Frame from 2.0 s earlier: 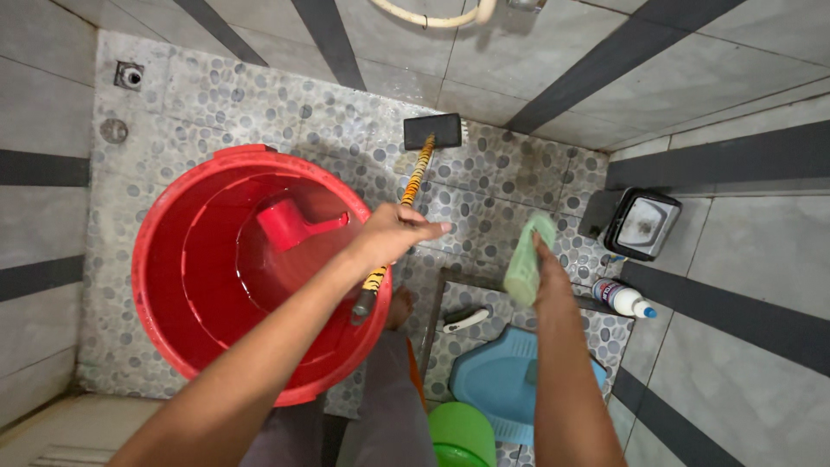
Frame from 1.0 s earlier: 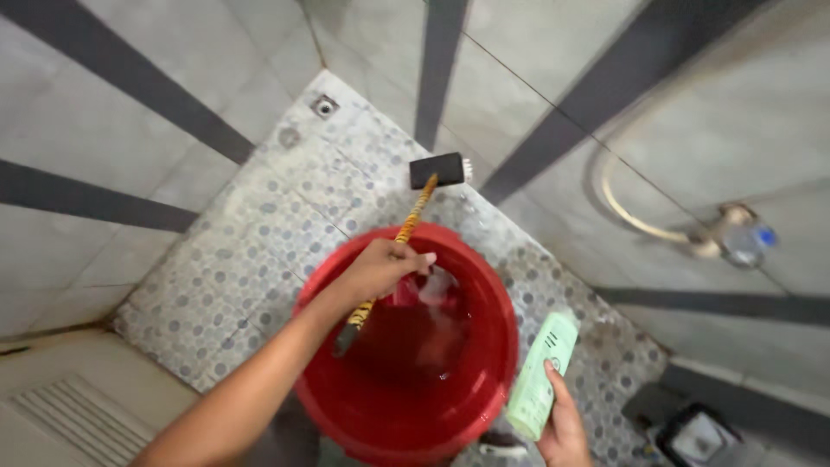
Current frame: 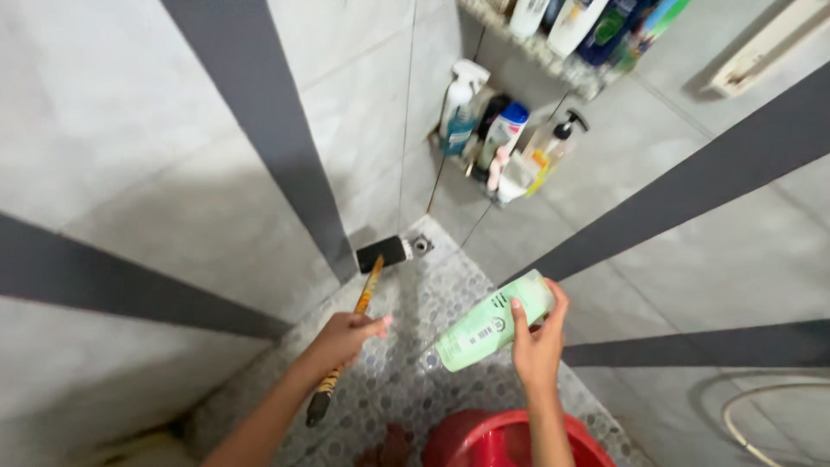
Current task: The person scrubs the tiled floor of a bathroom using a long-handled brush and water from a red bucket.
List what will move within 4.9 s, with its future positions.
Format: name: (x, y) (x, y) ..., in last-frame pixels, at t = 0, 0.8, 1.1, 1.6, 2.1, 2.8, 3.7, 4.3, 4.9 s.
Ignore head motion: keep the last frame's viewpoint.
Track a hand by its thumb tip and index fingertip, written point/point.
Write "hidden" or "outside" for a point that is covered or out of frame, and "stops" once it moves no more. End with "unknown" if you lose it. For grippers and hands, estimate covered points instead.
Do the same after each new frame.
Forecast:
long-handled scrub brush with striped orange handle: (364, 301) (407, 192) (405, 197) (414, 217) (486, 323) outside outside outside outside
light green shampoo bottle: (495, 320) (636, 17) (633, 11) (610, 40) (610, 40) hidden hidden hidden hidden
left hand: (388, 321)/(381, 338) (426, 209)/(415, 231) (421, 213)/(407, 233) (422, 235)/(409, 253) (469, 345)/(478, 361) outside outside outside outside
right hand: (516, 301)/(546, 281) outside outside (509, 231)/(506, 231) (451, 365)/(420, 358) outside outside outside outside

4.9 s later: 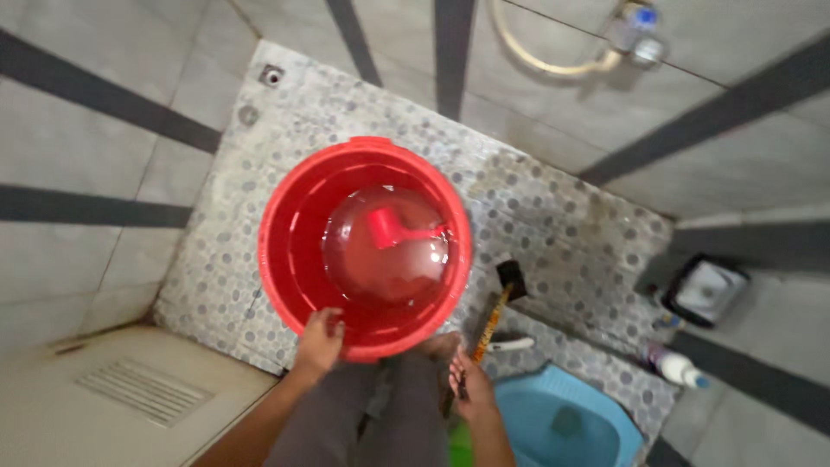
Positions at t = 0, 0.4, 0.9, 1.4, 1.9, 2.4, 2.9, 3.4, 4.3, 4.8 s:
long-handled scrub brush with striped orange handle: (490, 328) (481, 273) (499, 178) (461, 138) (443, 115) (425, 91) (407, 68) (391, 220) (337, 307) (347, 317)
large red bucket: (364, 249) (371, 248) (375, 247) (342, 200) (313, 113) (305, 89) (292, 80) (301, 81) (328, 80) (328, 80)
left hand: (340, 323)/(335, 310) (307, 323)/(293, 324) (300, 317)/(299, 325) (268, 266)/(270, 274) (226, 159)/(229, 169) (216, 126)/(215, 139) (216, 127)/(217, 140) (218, 136)/(209, 147) (313, 309)/(325, 304) (313, 313)/(337, 317)
right hand: (464, 351)/(460, 360) (457, 300)/(453, 303) (476, 293)/(485, 295) (436, 264)/(451, 258) (385, 152)/(388, 150) (376, 130)/(378, 135) (371, 128)/(368, 154) (372, 227)/(359, 230) (313, 318)/(306, 317) (331, 319)/(328, 315)

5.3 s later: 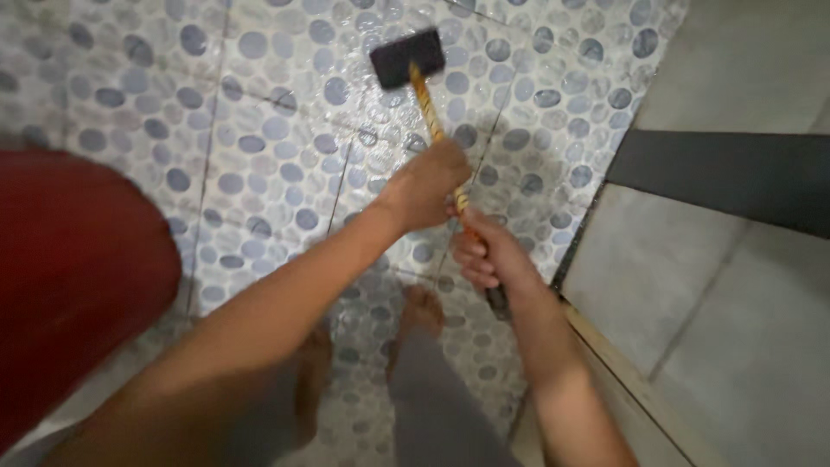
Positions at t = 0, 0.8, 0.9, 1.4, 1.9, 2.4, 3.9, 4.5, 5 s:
long-handled scrub brush with striped orange handle: (437, 136) (530, 243) (532, 238) (540, 204) (507, 103) (393, 89) (375, 107) (339, 67) outside
left hand: (454, 208)/(457, 187) (556, 312)/(554, 289) (553, 306)/(558, 288) (569, 265)/(567, 254) (551, 166)/(541, 156) (468, 120)/(457, 120) (450, 101)/(449, 97) (406, 82)/(405, 76) outside
right hand: (470, 212)/(456, 220) (592, 341)/(587, 305) (586, 339)/(581, 303) (581, 313)/(585, 274) (548, 221)/(552, 185) (497, 185)/(484, 157) (487, 120)/(476, 95) (466, 114)/(458, 91) (305, 57)/(284, 22)

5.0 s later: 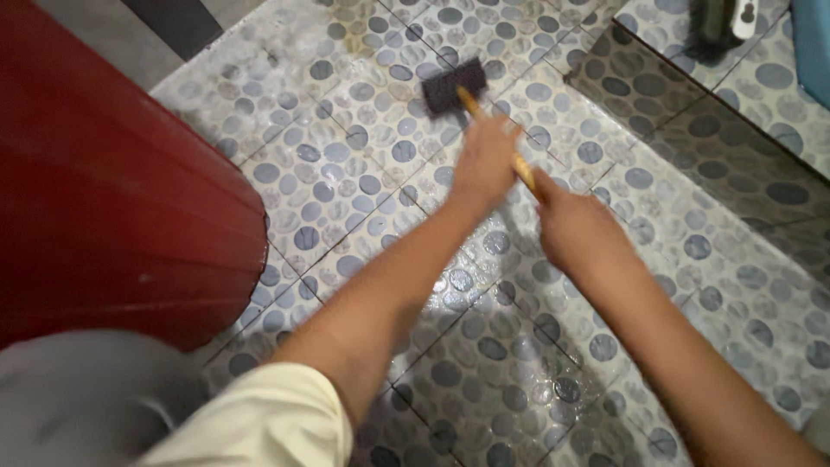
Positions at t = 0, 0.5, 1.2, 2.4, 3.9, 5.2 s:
long-handled scrub brush with striped orange handle: (499, 143) (522, 157) (624, 171) (750, 270) (716, 327) (579, 161)
left hand: (518, 150)/(515, 143) (553, 216)/(546, 205) (671, 225)/(656, 222) (771, 326)/(761, 316) (771, 390)/(767, 386) (592, 173)/(585, 173)
right hand: (546, 211)/(539, 180) (575, 250)/(571, 211) (683, 271)/(676, 231) (801, 385)/(797, 347) outside/(827, 445) (615, 229)/(601, 211)

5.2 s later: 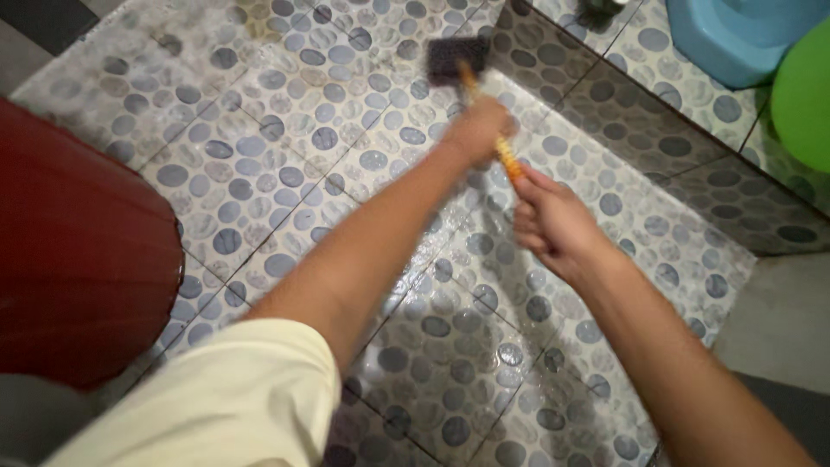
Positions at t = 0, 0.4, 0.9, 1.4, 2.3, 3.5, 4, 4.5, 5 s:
long-handled scrub brush with striped orange handle: (490, 127) (554, 186) (465, 115) (643, 291) (633, 286) (666, 330) (500, 210) (637, 288) (535, 248)
left hand: (507, 140)/(501, 141) (561, 207)/(558, 206) (490, 128)/(483, 128) (644, 307)/(651, 300) (629, 303)/(641, 287) (649, 326)/(660, 316) (522, 195)/(506, 201) (630, 291)/(640, 286) (535, 241)/(527, 239)
right hand: (524, 188)/(512, 173) (574, 262)/(565, 244) (489, 183)/(487, 160) (638, 371)/(634, 355) (680, 379)/(645, 376) (766, 363)/(734, 331) (566, 274)/(554, 249) unknown

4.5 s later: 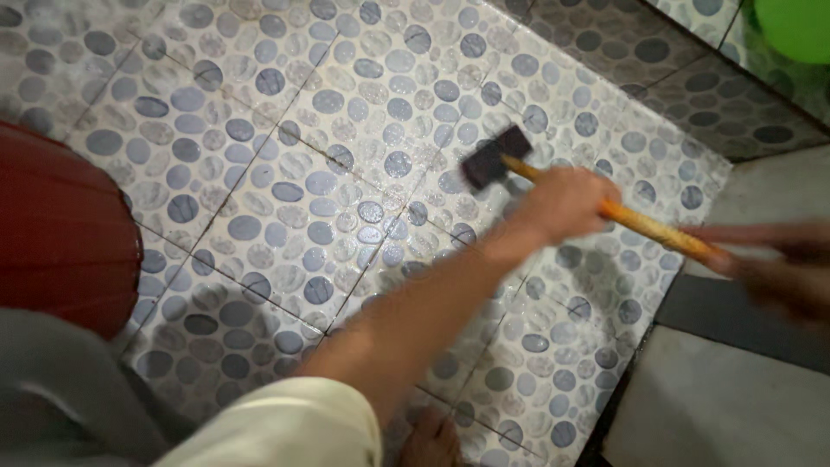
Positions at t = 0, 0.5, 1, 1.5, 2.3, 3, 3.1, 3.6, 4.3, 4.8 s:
long-handled scrub brush with striped orange handle: (607, 209) (501, 180) (502, 201) (309, 67) (240, 155) (242, 111) (231, 97) (348, 148) (422, 155) (277, 64)
left hand: (600, 212)/(610, 207) (502, 174)/(494, 173) (494, 203)/(501, 182) (346, 105)/(346, 89) (277, 172)/(267, 170) (277, 139)/(270, 134) (273, 125)/(265, 120) (373, 167)/(379, 169) (457, 177)/(460, 162) (316, 86)/(307, 82)

